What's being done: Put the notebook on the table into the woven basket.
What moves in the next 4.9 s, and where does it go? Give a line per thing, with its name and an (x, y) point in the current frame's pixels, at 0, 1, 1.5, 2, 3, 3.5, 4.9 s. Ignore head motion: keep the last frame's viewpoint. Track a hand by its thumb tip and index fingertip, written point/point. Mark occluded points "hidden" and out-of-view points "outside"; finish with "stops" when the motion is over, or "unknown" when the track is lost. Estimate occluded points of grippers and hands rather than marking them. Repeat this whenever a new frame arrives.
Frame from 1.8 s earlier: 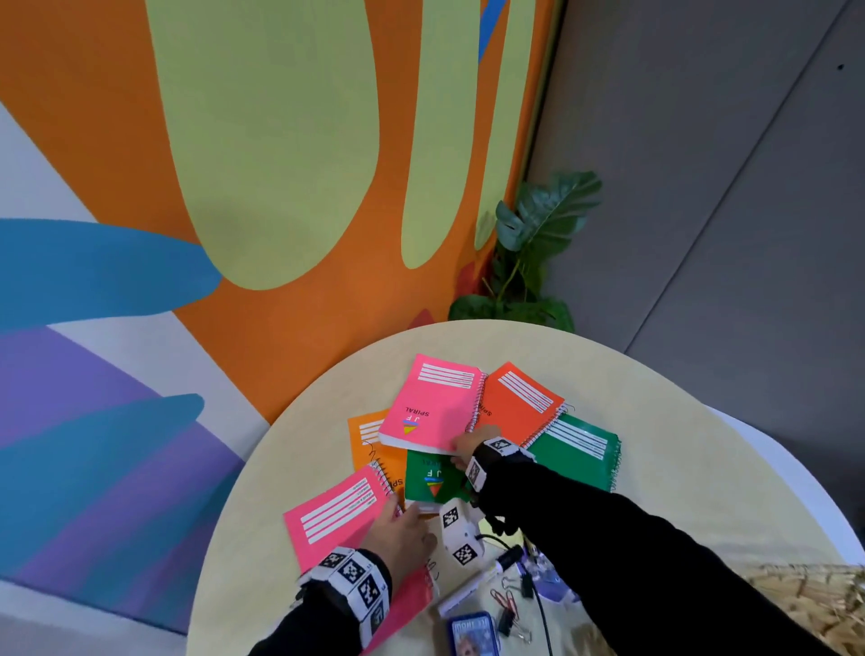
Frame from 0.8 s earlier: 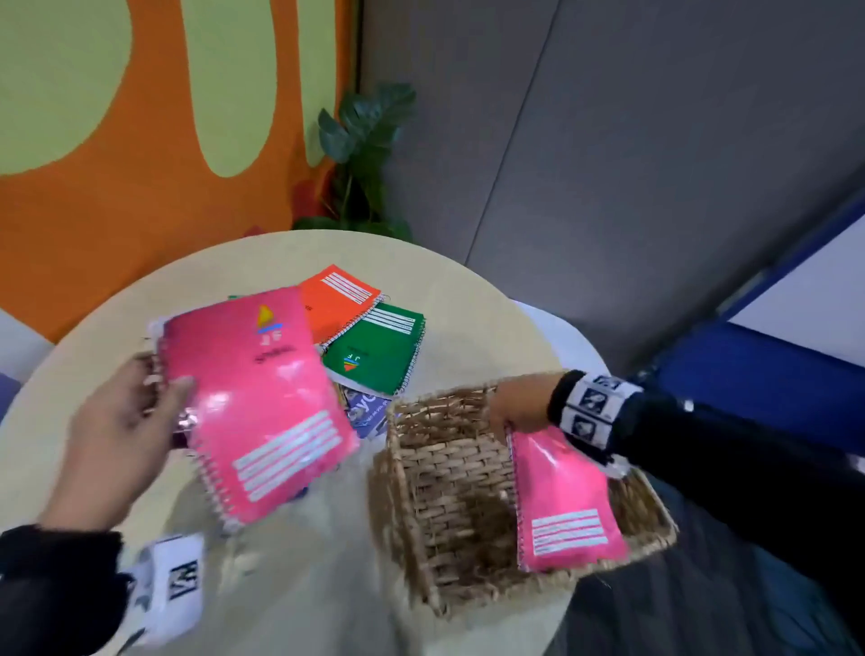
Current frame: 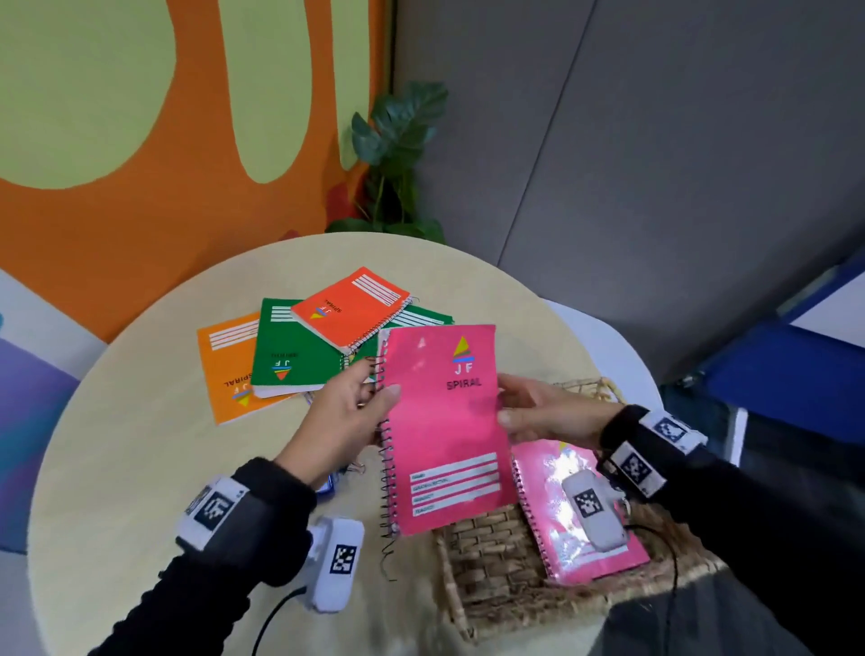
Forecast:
pink spiral notebook: (445, 425) (534, 467) hidden hidden hidden hidden hidden
red-orange spiral notebook: (351, 310) (351, 310) (344, 296) (337, 282) (564, 509) (554, 511) (554, 511)
green spiral notebook: (295, 349) (298, 341) (299, 349) (298, 350) (267, 397) (363, 456) (557, 501)
left hand: (398, 384)/(411, 364) (320, 390)/(322, 344) (304, 381)/(320, 352) (297, 377)/(314, 349) (170, 450)/(248, 408) (319, 498)/(353, 493) (271, 373)/(302, 364)
right hand: (488, 424)/(466, 389) (502, 384)/(509, 386) unknown

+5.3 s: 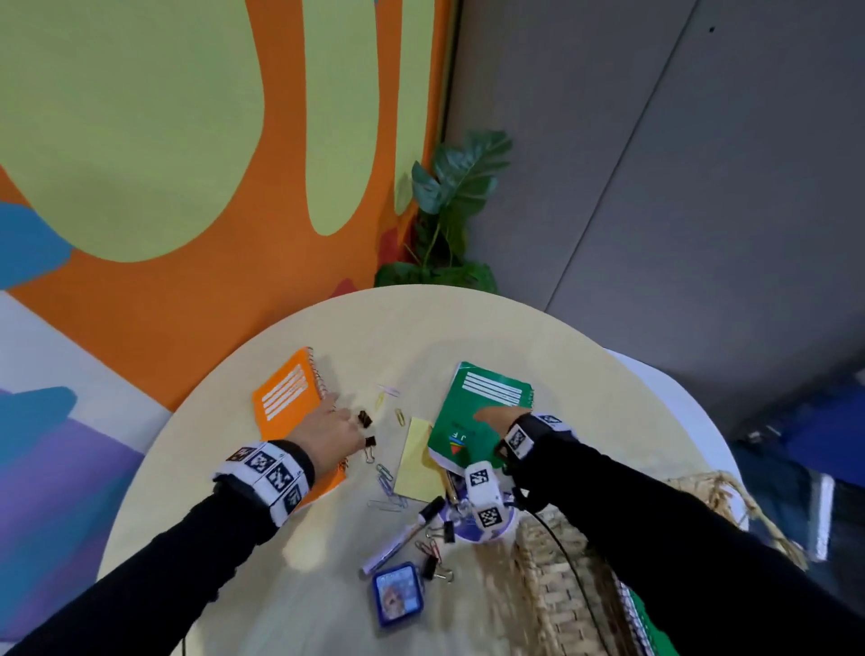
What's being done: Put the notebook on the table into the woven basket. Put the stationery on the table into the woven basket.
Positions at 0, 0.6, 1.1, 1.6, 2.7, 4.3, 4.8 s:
green spiral notebook: (484, 415) (477, 408) (727, 556) outside (765, 607) stops
orange spiral notebook: (307, 432) (304, 436) (339, 449) (443, 508) (708, 626) stops
small blue picture box: (397, 594) (397, 594) (397, 594) (397, 594) (401, 590) (566, 579) hidden
white marker with black cap: (403, 537) (403, 537) (403, 537) (403, 537) (403, 537) (587, 580) (596, 621)

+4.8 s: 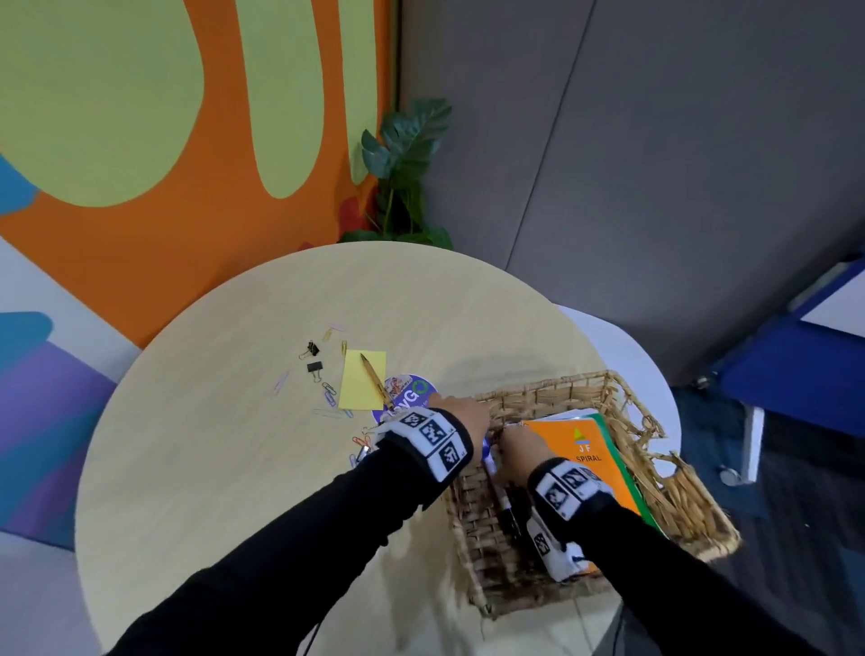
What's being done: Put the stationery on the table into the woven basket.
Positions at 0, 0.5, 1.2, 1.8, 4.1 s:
gold pen: (376, 380) (376, 380) (376, 380) (366, 362) hidden
left hand: (476, 457)/(465, 445) (509, 468)/(483, 474) (424, 374)/(420, 370) (296, 356)/(303, 344) (513, 437)/(497, 441)
right hand: (499, 469)/(504, 464) (531, 463)/(539, 448) (464, 357)/(459, 363) (370, 369)/(374, 365) (548, 454)/(552, 449)

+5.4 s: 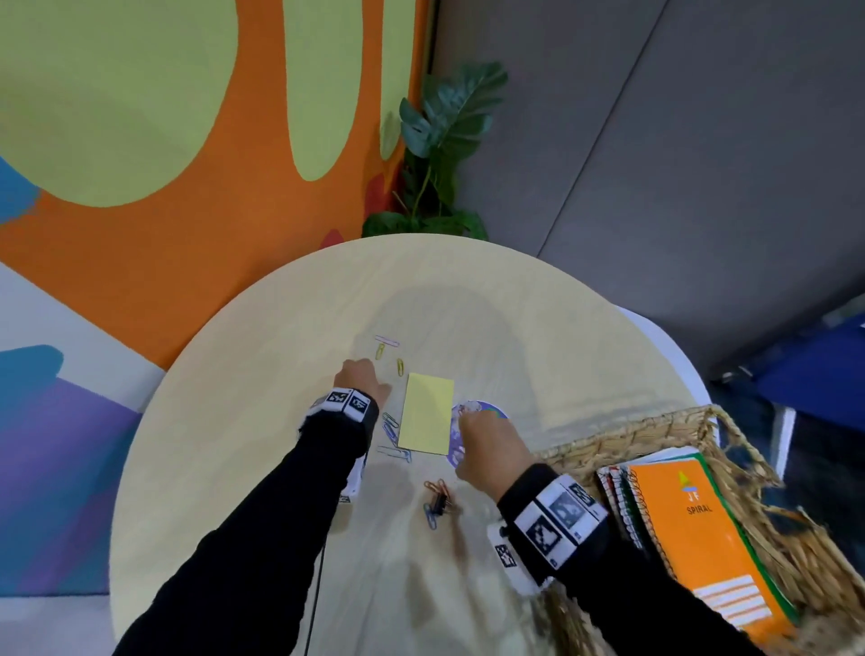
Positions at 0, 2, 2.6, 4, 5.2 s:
left hand: (388, 384)/(368, 379) (616, 512)/(612, 522) (341, 495)/(346, 486) (378, 381)/(374, 399) (569, 481)/(566, 480)
right hand: (471, 448)/(468, 450) (691, 553)/(687, 540) (436, 505)/(431, 488) (594, 558)/(583, 556) (649, 546)/(645, 546)

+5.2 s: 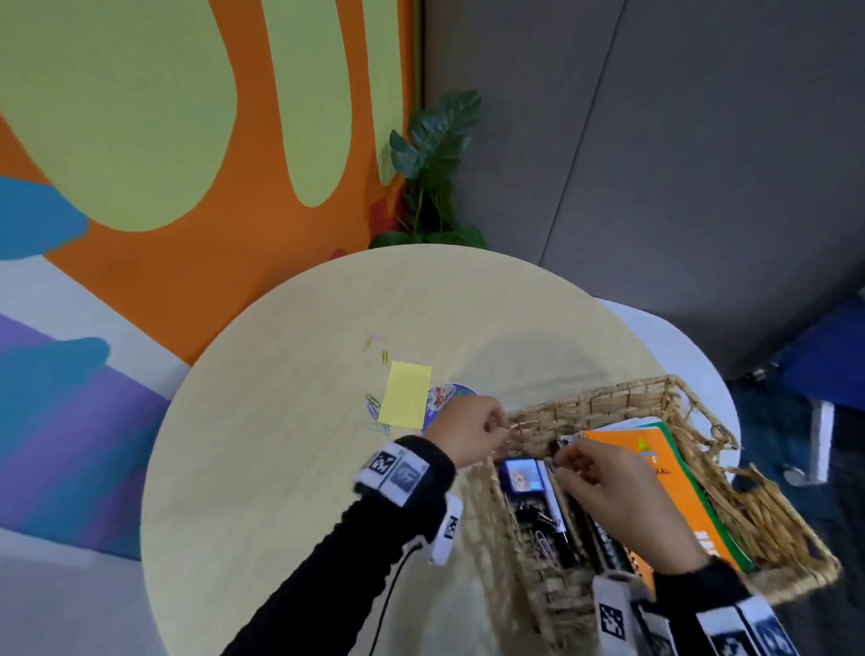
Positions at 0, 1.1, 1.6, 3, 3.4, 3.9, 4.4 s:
left hand: (502, 430)/(503, 432) (402, 448)/(407, 445) (396, 446)/(399, 449) (554, 530)/(553, 524) (543, 456)/(533, 461) (352, 417)/(356, 415) (372, 426)/(369, 421)
right hand: (557, 473)/(554, 474) (414, 476)/(417, 478) (504, 472)/(500, 469) (607, 524)/(616, 530) (568, 478)/(577, 495) (412, 461)/(420, 457) (425, 464)/(419, 469)

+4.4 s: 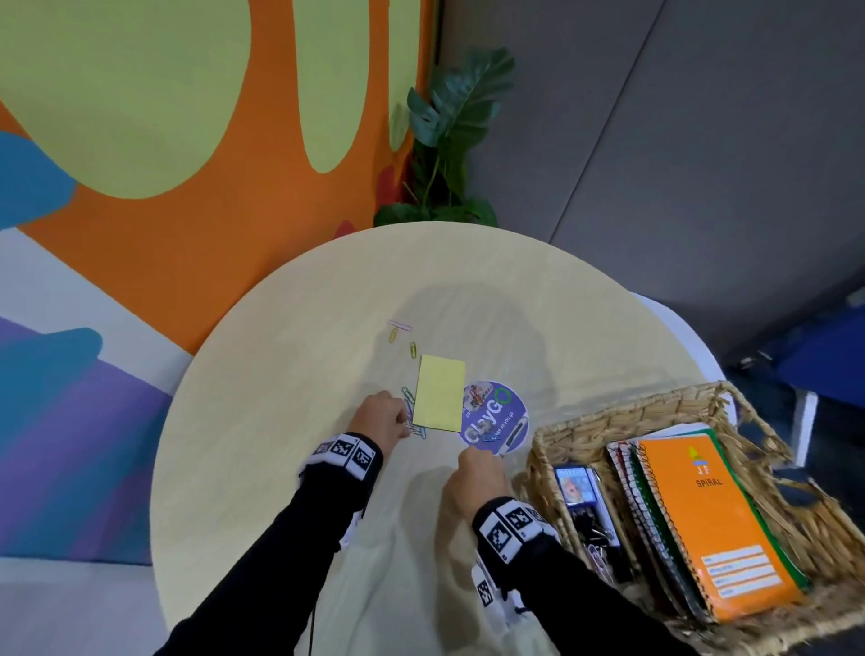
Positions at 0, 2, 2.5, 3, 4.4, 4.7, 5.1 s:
yellow sticky note pad: (439, 394) (439, 394) (439, 394) (437, 399) (650, 529) (651, 535) (678, 551)
pink paper clip: (401, 325) (401, 325) (401, 325) (401, 325) hidden (499, 408) hidden
left hand: (408, 429)/(403, 423) (642, 543)/(646, 530) (393, 395)/(395, 391) (369, 353)/(369, 347) (463, 318)/(460, 311) (531, 421)/(524, 418) (658, 529)/(645, 520)
right hand: (471, 475)/(470, 483) (719, 531)/(712, 540) (468, 387)/(471, 372) (434, 410)/(440, 352) (640, 470)/(631, 468) (624, 466)/(612, 461) (677, 465)/(682, 433)

